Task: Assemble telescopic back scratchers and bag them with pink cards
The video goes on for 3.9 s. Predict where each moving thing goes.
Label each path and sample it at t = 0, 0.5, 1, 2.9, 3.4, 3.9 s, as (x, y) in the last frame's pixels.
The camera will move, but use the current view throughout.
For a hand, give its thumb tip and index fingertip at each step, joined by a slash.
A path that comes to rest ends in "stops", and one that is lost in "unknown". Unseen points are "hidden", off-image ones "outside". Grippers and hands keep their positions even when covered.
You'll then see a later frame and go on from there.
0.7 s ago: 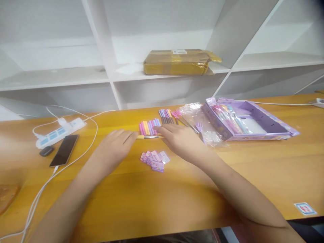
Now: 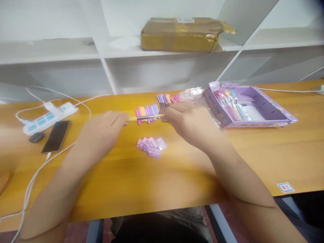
yellow telescopic back scratcher: (145, 117) (147, 101) (154, 90) (168, 86) (147, 115) (148, 121)
left hand: (124, 125)/(124, 126) (98, 110)/(103, 110) unknown
right hand: (170, 117)/(166, 120) (191, 97)/(186, 99) (245, 87)/(235, 84) unknown

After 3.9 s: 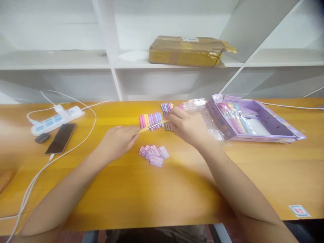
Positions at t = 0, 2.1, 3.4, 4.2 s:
yellow telescopic back scratcher: (152, 127) (170, 83) (143, 142) (136, 143)
left hand: (138, 135)/(138, 133) (67, 97)/(62, 87) (136, 150)/(139, 147) (131, 156)/(133, 146)
right hand: (173, 118)/(168, 121) (287, 77)/(298, 75) (200, 122)/(199, 120) (224, 122)/(219, 125)

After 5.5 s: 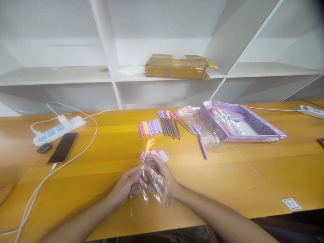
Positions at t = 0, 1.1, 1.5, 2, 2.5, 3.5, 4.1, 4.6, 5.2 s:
yellow telescopic back scratcher: (143, 162) (163, 164) (169, 160) (157, 168) (154, 168) (142, 160) (136, 163) (128, 155) (127, 156)
clear plastic bag: (150, 186) (111, 156) (105, 158) (107, 153) (110, 152) (103, 145) (111, 152) (97, 149) (108, 150)
left hand: (141, 170)/(144, 179) (133, 158)/(134, 154) (135, 161)/(135, 163) (130, 157)/(131, 159) (133, 160)/(134, 160) (126, 153)/(127, 154) (140, 168)/(143, 168) (126, 153)/(128, 153) (135, 160)/(135, 162)
right hand: (145, 169)/(144, 164) (151, 161)/(152, 163) (169, 155)/(166, 163) (154, 168)/(150, 171) (153, 169)/(147, 170) (155, 166)/(151, 166) (152, 171)/(149, 157) (158, 167)/(152, 164) (154, 169)/(155, 175)

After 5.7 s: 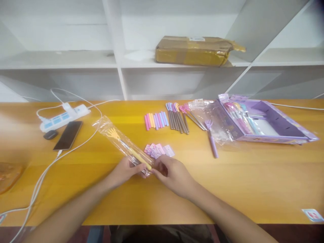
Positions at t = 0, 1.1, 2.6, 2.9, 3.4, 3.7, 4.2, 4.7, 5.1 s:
yellow telescopic back scratcher: (129, 148) (133, 148) (140, 149) (140, 150) (141, 151) (143, 153) (145, 157) (146, 161) (142, 154)
clear plastic bag: (123, 145) (131, 147) (137, 143) (137, 143) (140, 146) (141, 145) (144, 152) (145, 158) (140, 152)
left hand: (147, 165)/(147, 167) (140, 153)/(146, 151) (150, 172)/(151, 168) (151, 176)/(154, 169) (150, 180)/(157, 167) (151, 188)/(157, 167) (153, 185)/(157, 173) (149, 191)/(155, 187) (151, 186)/(152, 180)
right hand: (154, 170)/(158, 170) (158, 172)/(151, 173) (155, 166)/(154, 158) (150, 174)/(160, 178) (149, 177)/(162, 181) (150, 180)/(158, 189) (150, 179)/(151, 193) (154, 186)/(151, 201) (149, 185)/(148, 188)

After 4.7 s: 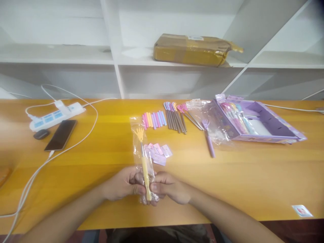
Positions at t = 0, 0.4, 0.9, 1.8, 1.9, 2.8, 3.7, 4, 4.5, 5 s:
yellow telescopic back scratcher: (144, 162) (140, 154) (136, 175) (150, 223) (150, 222) (149, 226) (151, 225) (151, 225) stops
clear plastic bag: (143, 159) (137, 152) (134, 172) (150, 214) (150, 214) (148, 214) (150, 214) (150, 214) stops
small pink-purple card: hidden hidden (159, 161) (158, 162) (159, 161) (155, 162) (151, 162) (149, 163) (149, 167) (150, 168)
left hand: (147, 194)/(153, 189) (148, 188)/(150, 181) (123, 140)/(124, 139) (149, 180)/(150, 170) (149, 180)/(151, 169) (143, 164)/(142, 161) (139, 160)/(148, 163) (137, 159)/(148, 161) (139, 160)/(150, 161) (138, 159)/(151, 161)
right hand: (152, 189)/(148, 203) (147, 187)/(145, 190) (141, 213)/(155, 207) (162, 166)/(166, 159) (161, 166)/(168, 161) (159, 163)/(163, 169) (156, 163)/(157, 160) (155, 164)/(155, 159) (157, 166)/(150, 161) (158, 166)/(151, 163)

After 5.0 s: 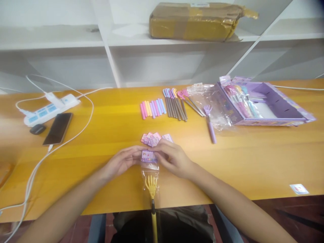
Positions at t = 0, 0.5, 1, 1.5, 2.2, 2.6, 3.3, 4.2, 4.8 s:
small pink-purple card: (149, 157) (148, 160) (149, 160) (150, 161) (150, 162) stops
left hand: (136, 148)/(150, 150) (133, 148)/(150, 149) (135, 152)/(150, 147) (135, 155)/(150, 147) (140, 158)/(152, 148) (147, 166)/(150, 147) (150, 175)/(151, 162) (151, 174)/(152, 165) (151, 175)/(152, 165)
right hand: (157, 154)/(149, 152) (158, 156)/(150, 155) (159, 155)/(147, 152) (160, 155)/(148, 155) (160, 151)/(154, 148) (153, 159)/(148, 143) (156, 166)/(153, 166) (153, 168)/(151, 167) (148, 166)/(154, 165)

